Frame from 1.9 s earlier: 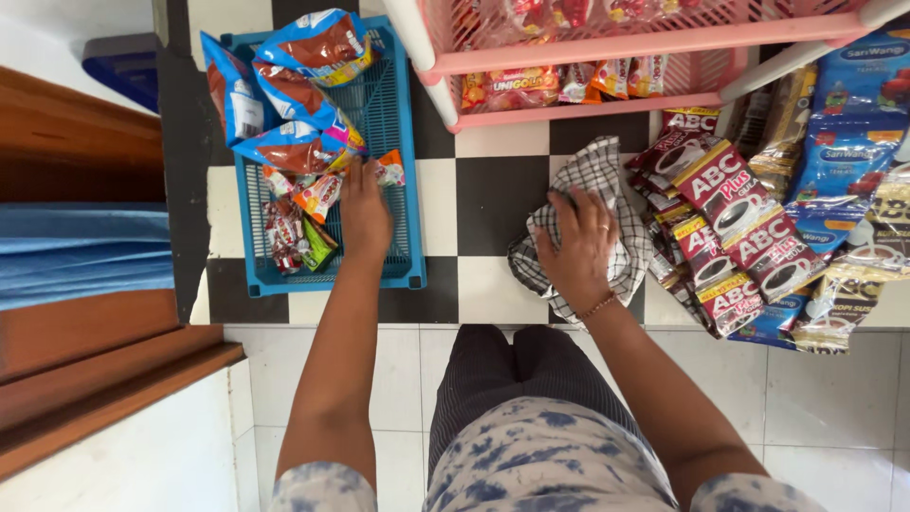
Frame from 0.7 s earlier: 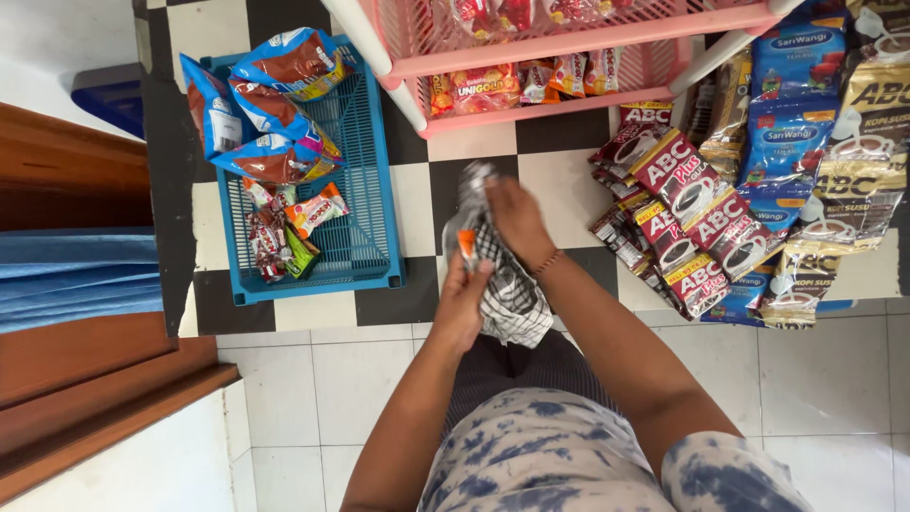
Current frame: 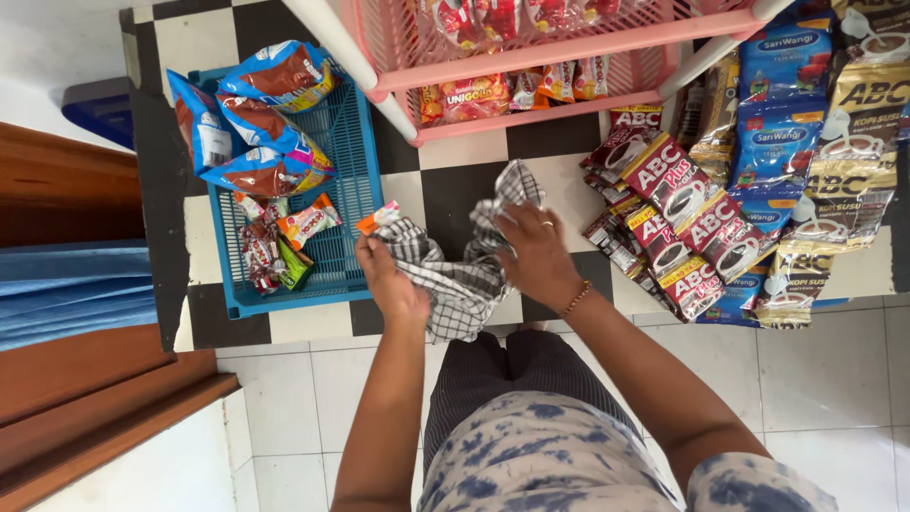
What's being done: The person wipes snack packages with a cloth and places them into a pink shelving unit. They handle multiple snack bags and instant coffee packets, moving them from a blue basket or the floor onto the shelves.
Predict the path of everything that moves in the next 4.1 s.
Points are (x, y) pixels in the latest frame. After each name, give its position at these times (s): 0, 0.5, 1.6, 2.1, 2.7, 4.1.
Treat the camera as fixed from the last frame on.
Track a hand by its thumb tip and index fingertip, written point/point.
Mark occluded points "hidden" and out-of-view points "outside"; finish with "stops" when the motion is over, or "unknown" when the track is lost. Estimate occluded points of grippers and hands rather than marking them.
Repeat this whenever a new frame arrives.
black and white checkered cloth: (462, 270) (476, 263) (488, 267) (486, 250) (463, 240) (494, 269)
orange and white snack packet: (380, 219) (387, 238) (596, 80) (596, 80) (596, 80) hidden
orange and white snack packet: (307, 220) (307, 220) (311, 222) (365, 238) (448, 301) (599, 85)
left hand: (376, 238)/(378, 224) (362, 236)/(366, 223) (320, 246)/(299, 224) (388, 235)/(365, 224) (450, 274)/(443, 242) (358, 281)/(333, 258)
right hand: (499, 262)/(491, 220) (496, 260)/(481, 239) (509, 233)/(523, 195) (505, 262)/(506, 225) (480, 261)/(471, 222) (521, 214)/(535, 181)

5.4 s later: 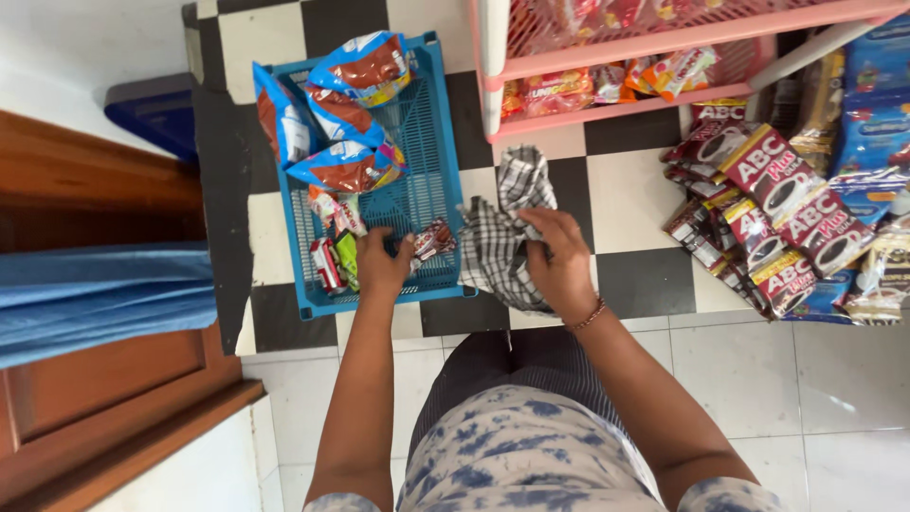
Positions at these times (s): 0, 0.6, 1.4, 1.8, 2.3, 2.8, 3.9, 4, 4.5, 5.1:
black and white checkered cloth: (509, 235) (502, 263) (604, 235) (599, 247) (574, 249) (576, 280) (524, 271) (526, 275) (536, 269) (583, 244)
dark red patterned snack packet: (431, 243) (469, 238) (525, 229) (633, 109) hidden hidden hidden hidden hidden hidden
orange and white snack packet: (321, 205) (321, 205) (321, 205) (321, 205) (321, 205) (330, 230) hidden hidden (479, 226) (602, 136)
left hand: (414, 241)/(393, 231) (494, 287)/(489, 242) (512, 218)/(519, 213) (469, 230)/(481, 223) (333, 240)/(301, 230) (321, 217)/(307, 218) (500, 220)/(516, 205) (499, 222)/(529, 208) (435, 211)/(461, 184) (491, 219)/(476, 193)
right hand: (537, 238)/(523, 214) (509, 257)/(492, 224) (564, 236)/(560, 201) (651, 115)/(642, 111) (548, 279)/(551, 224) (575, 265)/(555, 241) (546, 279)/(522, 241) (544, 279)/(521, 240) (557, 273)/(533, 256) (611, 158)/(608, 145)

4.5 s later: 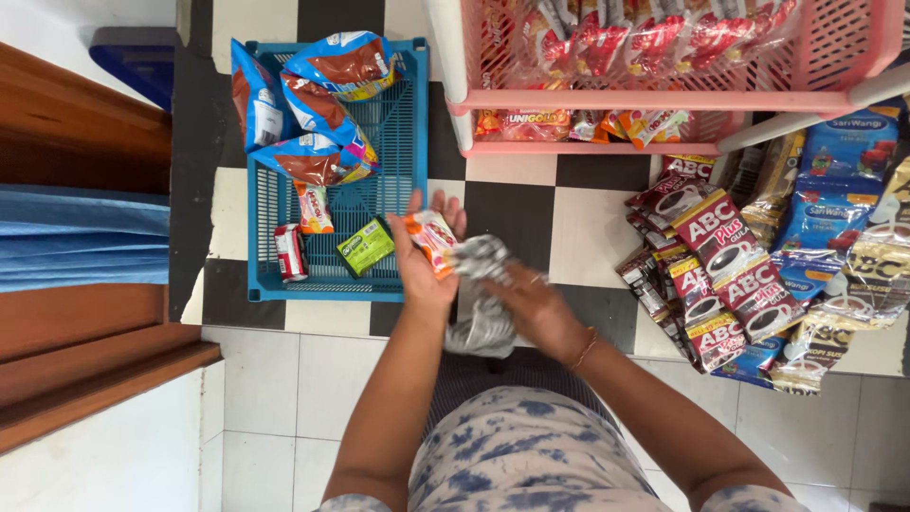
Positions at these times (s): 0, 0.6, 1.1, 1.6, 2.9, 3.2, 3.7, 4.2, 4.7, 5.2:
black and white checkered cloth: (481, 292) (529, 276) (515, 284) (511, 289) (501, 282) (554, 266) (553, 283) (553, 283) (530, 284) (405, 263)
orange and white snack packet: (431, 240) (567, 171) (641, 127) stops
small red and white snack packet: (290, 252) (290, 252) (291, 240) (294, 237) hidden (460, 266) (532, 228) (689, 123) (663, 125) (663, 125)
green snack packet: (367, 246) (367, 246) (367, 246) (367, 246) (367, 246) (367, 246) (367, 246) (367, 246) (372, 244) (408, 274)
left hand: (391, 218)/(422, 194) (443, 236)/(434, 206) (301, 252)/(271, 229) (309, 254)/(279, 227) (470, 259)/(493, 249) (438, 250)/(463, 245) (500, 261)/(491, 236) (429, 262)/(428, 243) (375, 259)/(348, 226) (390, 251)/(413, 240)
right hand: (502, 300)/(479, 279) (574, 194)/(575, 180) (518, 279)/(528, 232) (526, 290)/(515, 249) (537, 282)/(511, 268) (582, 257)/(573, 237) (552, 256)/(551, 231) (671, 150)/(698, 129) (517, 301)/(520, 243) (447, 271)/(437, 234)

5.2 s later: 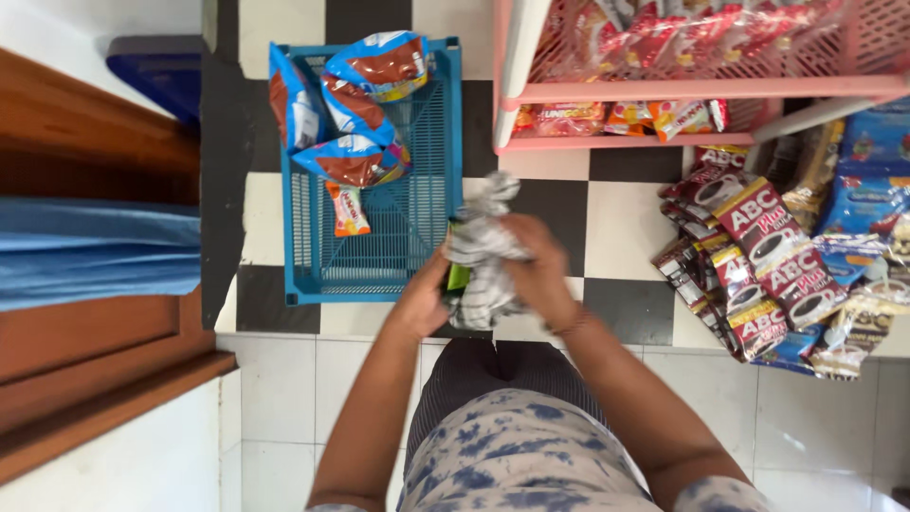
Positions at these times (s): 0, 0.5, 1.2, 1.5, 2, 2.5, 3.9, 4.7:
black and white checkered cloth: (486, 253) (485, 236) (521, 277) (533, 282) (571, 297) (588, 228) (563, 241) (543, 236)
green snack packet: (458, 267) (454, 217) (497, 248) (510, 249) (512, 287) (476, 236) hidden hidden
orange and white snack packet: (348, 209) (348, 209) (348, 209) (348, 209) (348, 209) (348, 209) (354, 205) (399, 221)
left hand: (443, 244)/(462, 233) (454, 228)/(466, 205) (498, 259)/(497, 247) (509, 269)/(505, 255) (518, 280)/(516, 252) (466, 231)/(465, 222) (361, 207)/(325, 192) (415, 223)/(393, 204)
right hand: (505, 262)/(499, 225) (502, 283)/(474, 241) (561, 265)/(543, 217) (524, 288)/(533, 240) (552, 277)/(551, 253) (549, 285)/(543, 253) (583, 256)/(576, 238) (565, 256)/(553, 242)

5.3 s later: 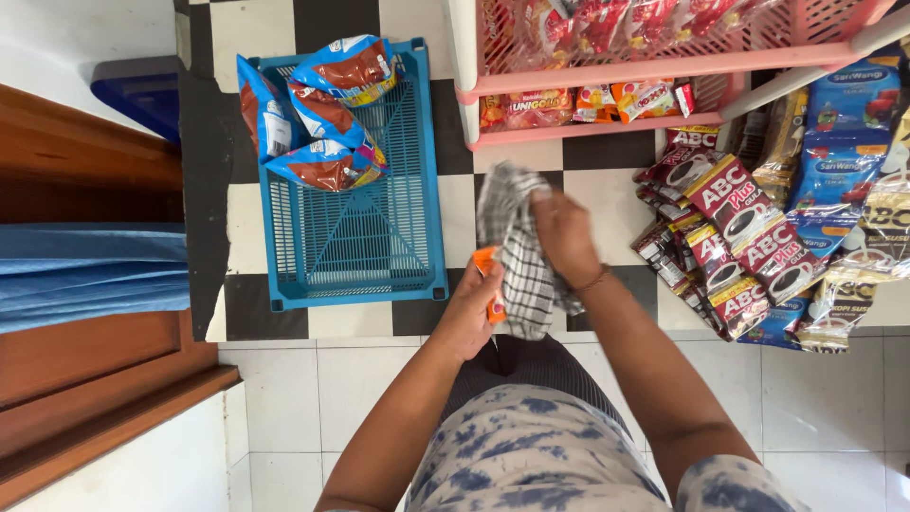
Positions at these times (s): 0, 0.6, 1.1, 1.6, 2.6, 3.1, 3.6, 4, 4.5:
black and white checkered cloth: (520, 249) (532, 237) (512, 278) (526, 275) (510, 279) (495, 276) (388, 234) (535, 340) (518, 212)
orange and white snack packet: (489, 284) (480, 249) (458, 227) (500, 238) (645, 93) stops
strip of blue snack bags: (318, 114) (318, 114) (318, 114) (318, 114) (315, 126) (278, 131) (234, 309) (417, 298) (435, 285)
blue plastic basket: (351, 176) (351, 176) (351, 176) (351, 176) (351, 176) (351, 176) (315, 110) (306, 116) (306, 116)
left hand: (489, 261)/(502, 243) (471, 239)/(475, 213) (454, 220)/(450, 210) (477, 227)/(490, 215) (366, 187)/(315, 161) (283, 171)/(271, 171) (161, 354)/(158, 323) (324, 309)/(337, 293) (400, 261)/(397, 262)
right hand: (528, 204)/(531, 207) (545, 250)/(537, 226) (516, 251)/(523, 239) (528, 249)/(522, 224) (511, 318)/(507, 269) (508, 286)/(513, 259) (389, 242)/(388, 206) (523, 253)/(539, 233) (509, 284)/(504, 245)

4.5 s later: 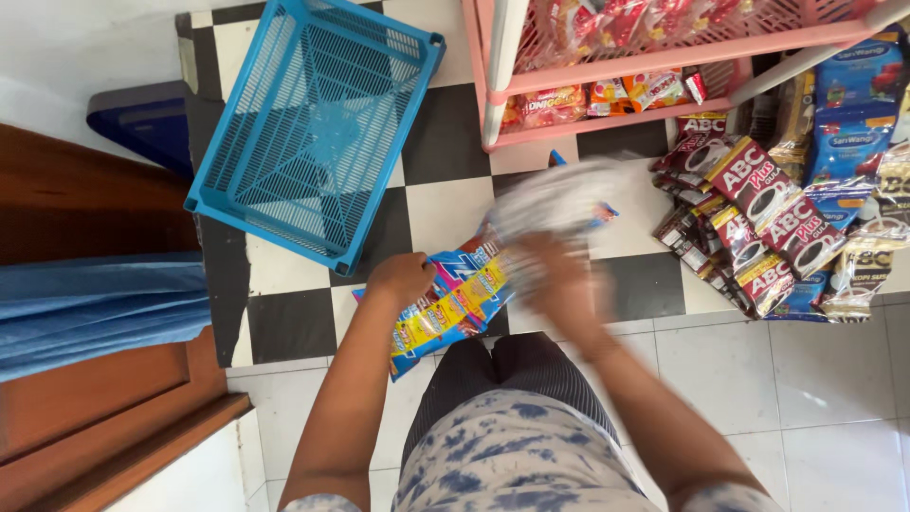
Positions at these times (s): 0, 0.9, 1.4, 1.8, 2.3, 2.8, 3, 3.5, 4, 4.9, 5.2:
black and white checkered cloth: (555, 210) (545, 186) (482, 231) (524, 215) (614, 190) (672, 192) (491, 240) (562, 242) (578, 223) (594, 303) (578, 250)
strip of blue snack bags: (462, 292) (466, 282) (493, 272) (497, 273) (460, 287) (511, 261) (574, 265) (475, 243) (480, 242) (499, 294) (495, 312)
left hand: (429, 270)/(424, 272) (425, 268)/(418, 276) (433, 273)/(426, 274) (452, 276)/(432, 268) (407, 298)/(415, 280) (487, 290)/(490, 277) (493, 290)/(492, 272) (475, 289)/(471, 279) (449, 271)/(449, 260) (438, 274)/(437, 255) (446, 291)/(447, 272)
right hand: (545, 282)/(538, 244) (578, 207)/(567, 174) (506, 299)/(510, 277) (523, 273)/(543, 233) (641, 233)/(641, 221) (602, 263)/(613, 238) (521, 306)/(515, 274) (609, 276)/(601, 244) (562, 287)/(565, 257) (577, 328)/(561, 281) (593, 275)/(609, 208)

